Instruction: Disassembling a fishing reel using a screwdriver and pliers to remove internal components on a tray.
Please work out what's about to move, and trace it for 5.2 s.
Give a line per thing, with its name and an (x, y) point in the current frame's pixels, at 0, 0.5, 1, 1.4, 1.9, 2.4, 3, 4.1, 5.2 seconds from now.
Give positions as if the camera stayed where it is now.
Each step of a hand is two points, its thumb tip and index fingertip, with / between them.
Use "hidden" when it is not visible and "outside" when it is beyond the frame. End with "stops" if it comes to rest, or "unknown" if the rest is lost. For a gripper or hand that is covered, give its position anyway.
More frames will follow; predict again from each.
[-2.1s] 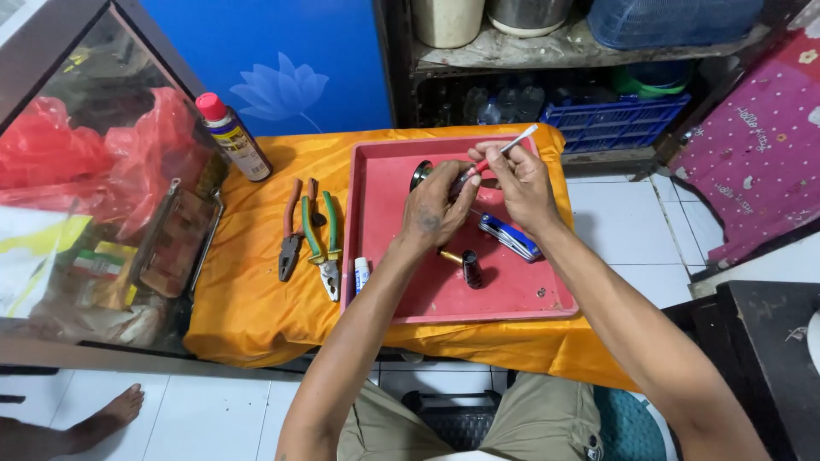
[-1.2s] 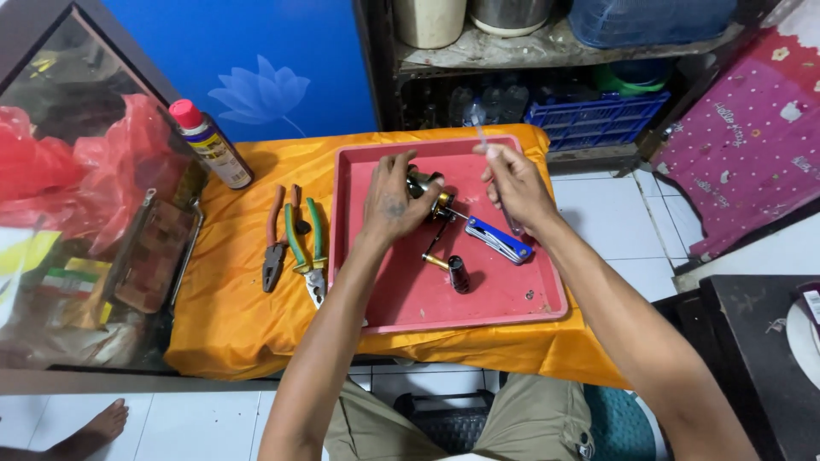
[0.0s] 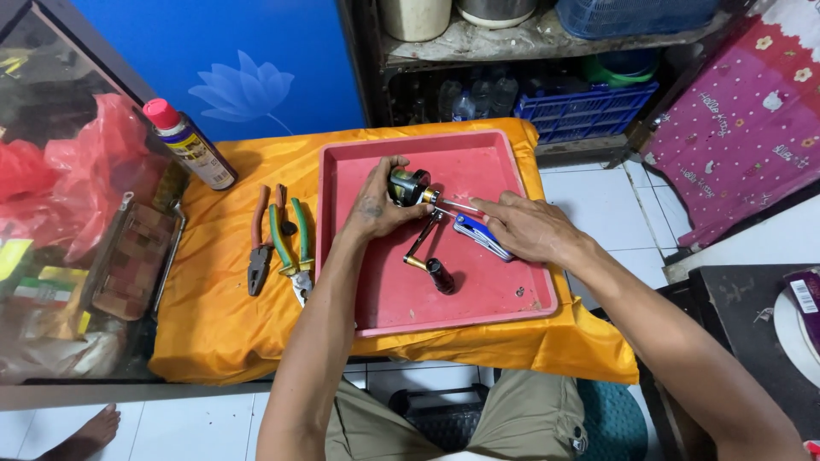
left hand: (431, 211)/(407, 163) (432, 211)/(407, 163) (430, 210)/(403, 163) (416, 209)/(390, 164) stops
right hand: (491, 221)/(472, 208) (490, 221)/(473, 208) (488, 212)/(487, 216) (474, 215)/(484, 210) (472, 219)/(482, 205) (473, 218)/(485, 203) (474, 219)/(486, 228) (477, 224)/(462, 206) (478, 211)/(499, 212)

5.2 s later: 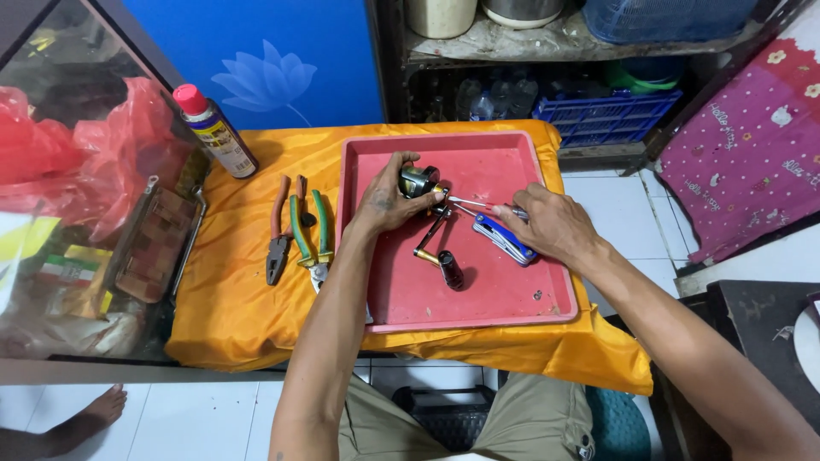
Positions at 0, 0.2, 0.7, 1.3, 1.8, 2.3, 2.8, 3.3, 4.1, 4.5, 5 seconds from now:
red-handled screwdriver: (492, 207) (493, 206) (494, 206) (496, 204) (496, 204) (493, 206) (505, 189) (459, 180) (502, 244) (481, 207) (497, 162)
blue folding multi-tool: (505, 239) (505, 239) (505, 239) (505, 239) (505, 239) (505, 239) (505, 239) (505, 239) (505, 239) (515, 244) (524, 200)
left hand: (443, 200)/(418, 160) (443, 201)/(418, 160) (443, 200)/(416, 159) (441, 199)/(415, 159) (442, 200)/(415, 160) (442, 200)/(415, 158) (436, 203)/(416, 161) (428, 201)/(417, 160) stops
right hand: (499, 212)/(521, 214) (498, 222)/(522, 205) (497, 223)/(522, 203) (499, 212)/(525, 214) (502, 217)/(523, 209) (497, 222)/(516, 206) (509, 202)/(522, 205) (452, 208)/(460, 194) (510, 268)/(519, 262) (493, 232)/(498, 211) (505, 174)/(506, 158)

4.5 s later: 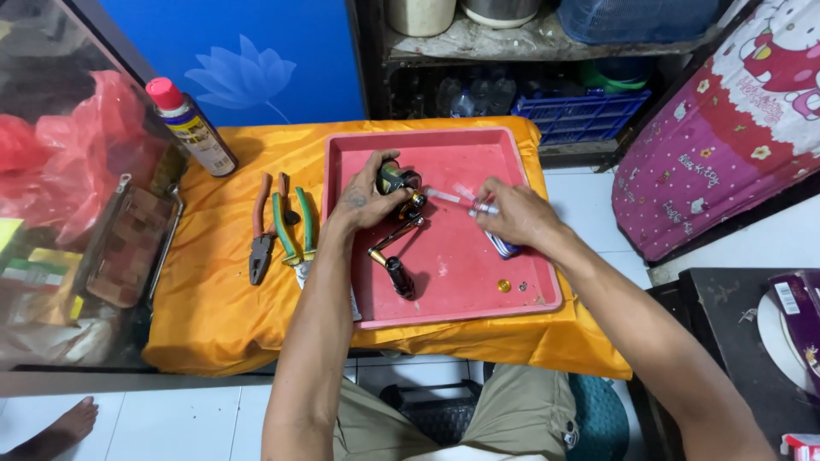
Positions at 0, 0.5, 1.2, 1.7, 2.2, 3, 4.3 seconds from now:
red-handled screwdriver: (466, 202) (480, 158) (477, 159) (479, 153) (429, 183) (427, 185) (443, 163)
blue folding multi-tool: (501, 238) (507, 196) (510, 198) (508, 195) (505, 179) stops
left hand: (411, 195)/(398, 156) (413, 195)/(399, 155) (413, 194)/(399, 156) (415, 193)/(398, 154) (417, 195)/(400, 156) (421, 195)/(404, 157) (413, 170)/(392, 151)
right hand: (478, 227)/(483, 207) (488, 170)/(489, 155) (477, 172)/(487, 164) (472, 165)/(484, 151) (420, 207)/(440, 208) (423, 208)/(444, 211) (431, 174)/(439, 197)

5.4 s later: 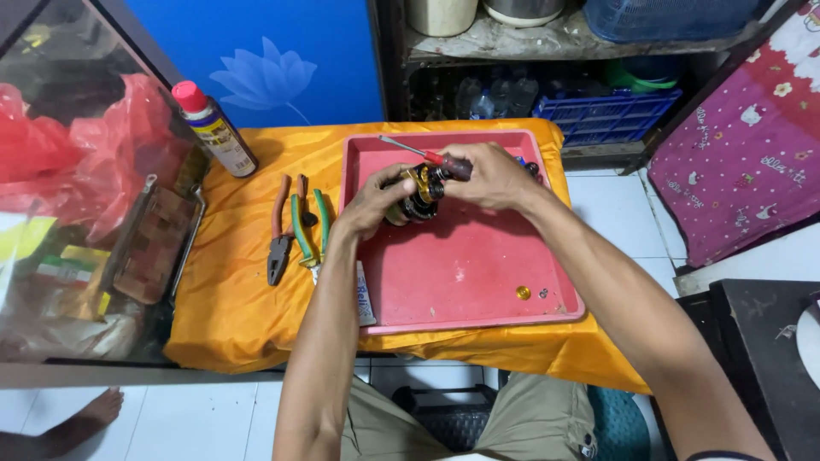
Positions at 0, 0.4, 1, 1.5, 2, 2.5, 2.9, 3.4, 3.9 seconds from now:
black and gold fishing reel: (416, 192) (424, 188) (426, 174) (428, 172) (419, 172) (413, 171) (416, 173) (413, 171) (426, 166)
red-handled screwdriver: (434, 158) (436, 149) (440, 153) (446, 153) (453, 153) (459, 147) (467, 148) (478, 200) hidden
left hand: (418, 182)/(423, 165) (441, 224)/(430, 177) (453, 211)/(430, 173) (457, 201)/(429, 169) (457, 199)/(425, 168) (458, 200)/(429, 165) (459, 202)/(428, 167) (455, 200)/(425, 169) (459, 204)/(444, 170)
right hand: (446, 190)/(434, 168) (447, 173)/(436, 141) (429, 173)/(445, 180) (442, 174)/(447, 176) (444, 173)/(458, 174) (435, 172)/(454, 167) (446, 168)/(466, 164) (481, 221)/(490, 208) (328, 218)/(336, 211)

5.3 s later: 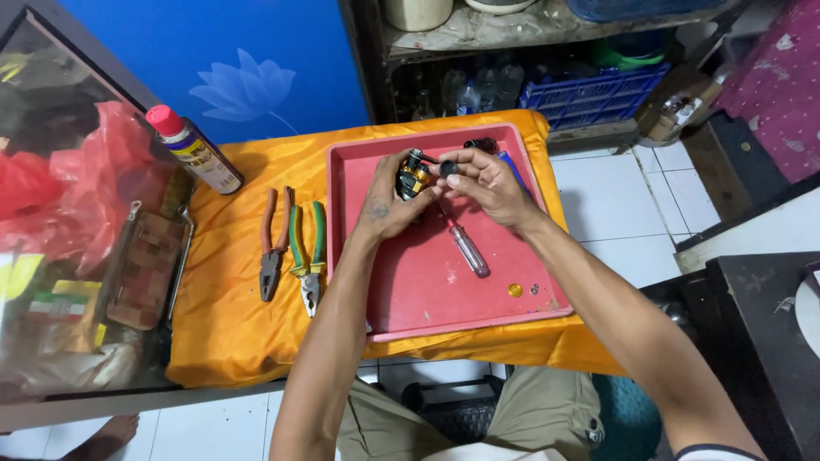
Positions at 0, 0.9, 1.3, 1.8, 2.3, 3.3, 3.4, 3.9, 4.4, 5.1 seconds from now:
black and gold fishing reel: (413, 177) (411, 204) (411, 204) (411, 204) (411, 204) (427, 175) (428, 176) (447, 187) (452, 183) (459, 181)
red-handled screwdriver: (457, 232) (457, 232) (457, 232) (457, 232) (457, 232) (459, 229) (463, 231) (498, 189) (458, 176) (467, 186)
left hand: (440, 196)/(414, 153) (440, 171)/(436, 152) (451, 162)/(446, 138) (328, 127)/(328, 98) outside (439, 214)/(414, 168) (435, 218)/(416, 169) (441, 225)/(430, 163) (452, 215)/(431, 159) (452, 219)/(434, 163)
right hand: (448, 179)/(442, 156) (445, 174)/(443, 149) (448, 173)/(447, 144) (438, 195)/(444, 151) (434, 200)/(437, 155) (455, 258)/(468, 235) (466, 255)/(474, 242) (489, 221)/(492, 216) (439, 195)/(449, 194) (453, 203)/(475, 186)

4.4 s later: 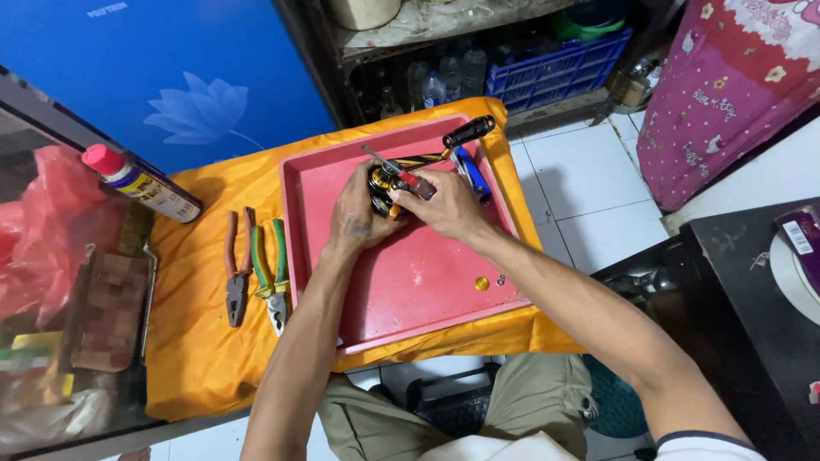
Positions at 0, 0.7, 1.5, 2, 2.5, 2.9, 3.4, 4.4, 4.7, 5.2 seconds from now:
black and gold fishing reel: (387, 190) (394, 188) (389, 183) (387, 192) (378, 204) (388, 193) (392, 192) (397, 192) (390, 196) (384, 200)
red-handled screwdriver: (406, 178) (415, 187) (418, 181) (428, 173) (414, 183) (416, 181) (412, 182) (414, 181) (412, 187) (439, 192)
right hand: (392, 198)/(403, 196) (405, 205)/(426, 185) (410, 199)/(425, 179) (418, 192)/(435, 169) (404, 202)/(422, 177) (406, 195)/(423, 170) (400, 201)/(418, 180) (402, 201)/(422, 180) (406, 205)/(418, 179) (450, 210)/(451, 187)

